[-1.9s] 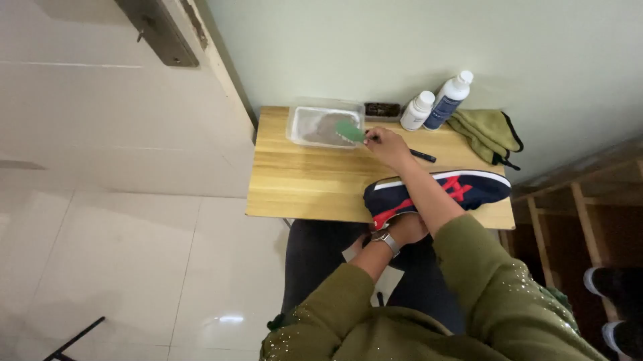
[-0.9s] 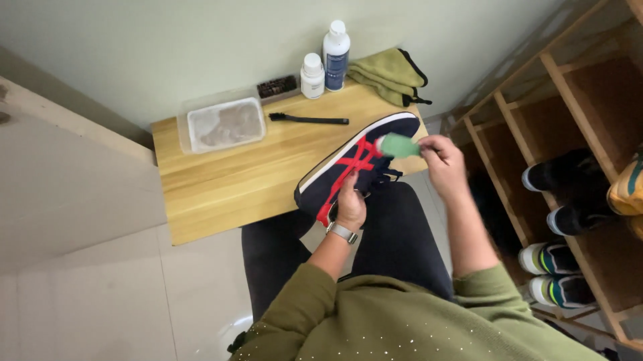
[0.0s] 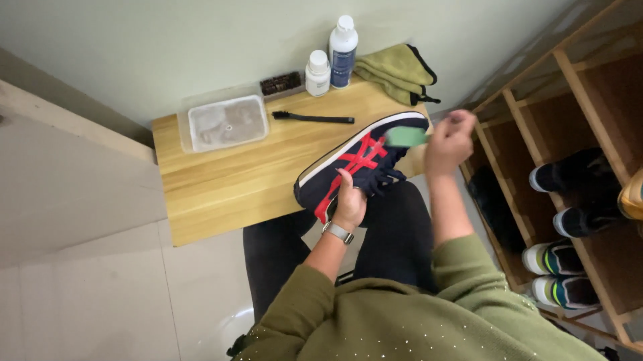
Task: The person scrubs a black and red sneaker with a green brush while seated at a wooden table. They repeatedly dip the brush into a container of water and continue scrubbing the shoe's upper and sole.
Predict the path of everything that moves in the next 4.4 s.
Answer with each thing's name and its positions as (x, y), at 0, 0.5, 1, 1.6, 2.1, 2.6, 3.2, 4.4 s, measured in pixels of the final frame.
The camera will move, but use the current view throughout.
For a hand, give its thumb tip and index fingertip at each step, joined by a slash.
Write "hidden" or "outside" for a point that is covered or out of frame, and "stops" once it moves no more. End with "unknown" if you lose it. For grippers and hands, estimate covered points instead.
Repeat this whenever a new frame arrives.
green brush: (412, 136) (419, 133) (395, 142) (408, 139) (431, 135) (415, 133) (388, 129) (427, 135)
left hand: (338, 165)/(374, 152) (346, 171)/(378, 160) (392, 187)/(387, 187) (393, 180)/(390, 189) (391, 182)/(387, 183) stops
right hand: (445, 122)/(451, 115) (453, 119)/(460, 111) (428, 123)/(429, 115) (439, 125)/(436, 122) (460, 125)/(460, 118) (447, 113)/(448, 99) (409, 98)/(397, 82) (453, 130)/(454, 113)

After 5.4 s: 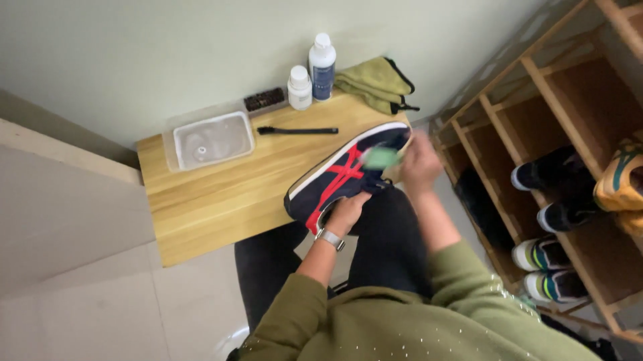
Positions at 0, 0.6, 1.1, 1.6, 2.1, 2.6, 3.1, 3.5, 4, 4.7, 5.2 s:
black and red sneaker: (345, 173) (348, 169) (351, 172) (350, 170) (345, 178) (362, 191) (377, 190) stops
green brush: (387, 157) (365, 174) (384, 163) (419, 145) (388, 146) (399, 156) (394, 182) (416, 153) (404, 171) (423, 149) (412, 159)
left hand: (374, 188)/(373, 196) (367, 193)/(374, 192) (375, 193)/(372, 195) (379, 190)/(367, 179) (338, 235)/(281, 197) (339, 222)/(320, 189) (353, 219)/(340, 190) (350, 221)/(341, 191) (350, 220)/(344, 191) (352, 223)/(341, 191) (354, 226)/(349, 194)
right hand: (414, 143)/(408, 137) (391, 151)/(385, 143) (411, 147)/(408, 143) (432, 129)/(429, 146) (403, 119)/(411, 137) (415, 129)/(419, 142) (405, 155)/(411, 167) (430, 134)/(431, 154) (411, 150)/(419, 168) (440, 143)/(433, 165) (429, 143)/(426, 172)

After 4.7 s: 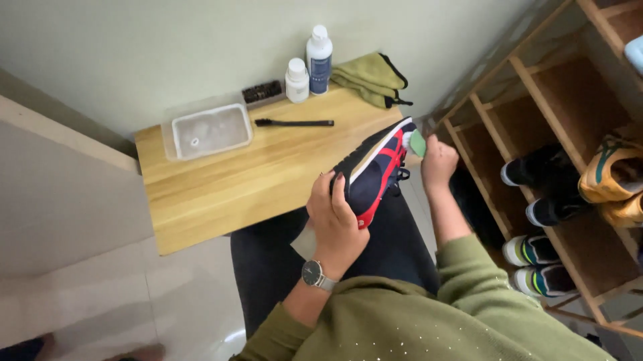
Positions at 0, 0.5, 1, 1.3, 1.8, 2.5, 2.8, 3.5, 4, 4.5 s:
green brush: (418, 143) (407, 152) (401, 161) (396, 174) (388, 200) (425, 140) (426, 138) (427, 133) (433, 134) (432, 136)
left hand: (350, 208)/(341, 174) (352, 210)/(348, 176) (355, 212)/(352, 176) (357, 206)/(353, 178) (358, 208)/(356, 180) (353, 211)/(351, 179) (352, 212)/(351, 179) (358, 207)/(357, 182) (356, 210)/(362, 184) (356, 210)/(362, 186)
right hand: (434, 137)/(428, 158) (423, 137)/(420, 165) (409, 149)/(415, 159) (408, 148)/(414, 165) (395, 168)/(407, 189) (436, 136)/(434, 152) (440, 136)/(436, 148) (444, 134)/(442, 147) (452, 136)/(449, 146) (453, 139)/(449, 152)

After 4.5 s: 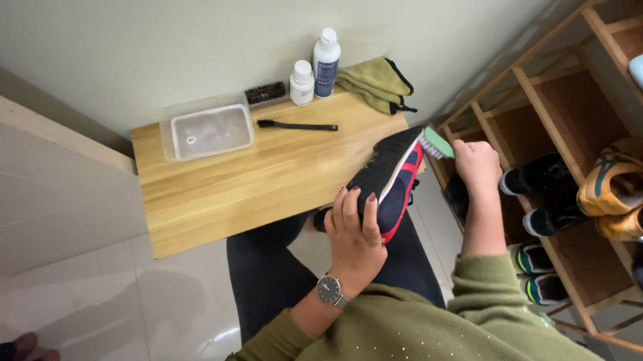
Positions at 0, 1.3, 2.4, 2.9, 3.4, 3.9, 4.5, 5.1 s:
black and red sneaker: (389, 180) (381, 168) (343, 158) stops
green brush: (439, 144) (398, 175) (237, 118) (228, 123) (231, 127) (232, 121) (249, 110) (255, 134)
left hand: (365, 220)/(373, 196) (363, 217)/(344, 181) (305, 204)/(277, 160) stops
right hand: (460, 148)/(455, 161) (422, 157)/(415, 163) (257, 125)/(247, 114) (253, 115)/(239, 115) (259, 116)/(248, 119) (263, 114)/(253, 116) (279, 111)/(267, 108) (280, 119)/(274, 125)

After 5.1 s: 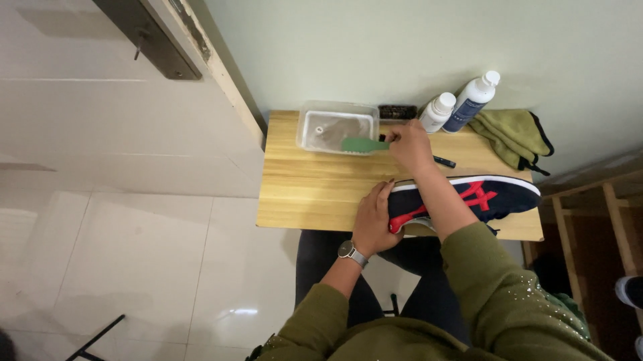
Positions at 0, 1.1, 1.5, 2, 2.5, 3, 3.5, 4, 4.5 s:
black and red sneaker: (465, 200) (457, 202) (456, 201) (451, 202) (454, 202) (463, 198) (453, 215) (504, 242) (547, 256)
green brush: (368, 145) (353, 146) (353, 141) (352, 142) (350, 140) (357, 125) (500, 179) (549, 254) (533, 266)
left hand: (400, 228)/(393, 181) (397, 234)/(386, 182) (398, 234)/(385, 185) (397, 234)/(381, 186) (398, 233)/(383, 186) (402, 223)/(389, 182) (413, 235)/(392, 191) (458, 264)/(460, 223) (499, 288)/(530, 261)
right hand: (396, 139)/(388, 143) (379, 142)/(372, 141) (378, 141)/(372, 137) (376, 137)/(370, 137) (377, 135)/(371, 138) (391, 131)/(382, 122) (522, 207)/(520, 194) (533, 262)/(540, 250) (571, 217)/(591, 221)

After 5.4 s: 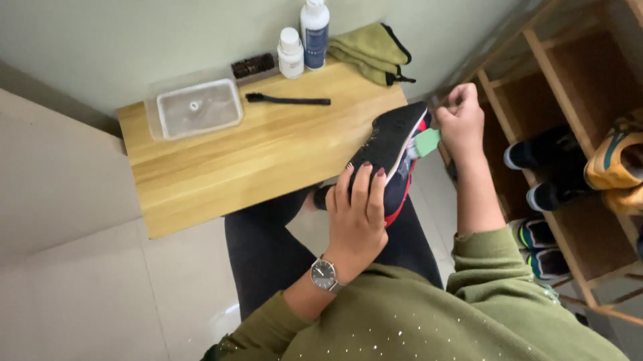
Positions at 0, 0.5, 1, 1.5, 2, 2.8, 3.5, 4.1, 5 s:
green brush: (426, 142) (422, 165) (414, 178) (410, 186) (409, 174) (407, 164) (426, 132) (424, 132) (414, 146)
left hand: (369, 205)/(381, 170) (368, 201)/(382, 169) (366, 198)/(376, 166) (366, 198)/(369, 158) (363, 187)/(367, 144) (355, 191)/(363, 144) (356, 192)/(368, 143) (354, 192)/(368, 142) (356, 191)/(363, 141)
right hand: (445, 111)/(452, 101) (442, 124)/(452, 117) (443, 129)/(450, 130) (439, 132)/(446, 139) (442, 129)/(450, 136) (438, 125)/(446, 124) (452, 101)/(459, 99) (450, 101)/(459, 100) (438, 111)/(449, 110)

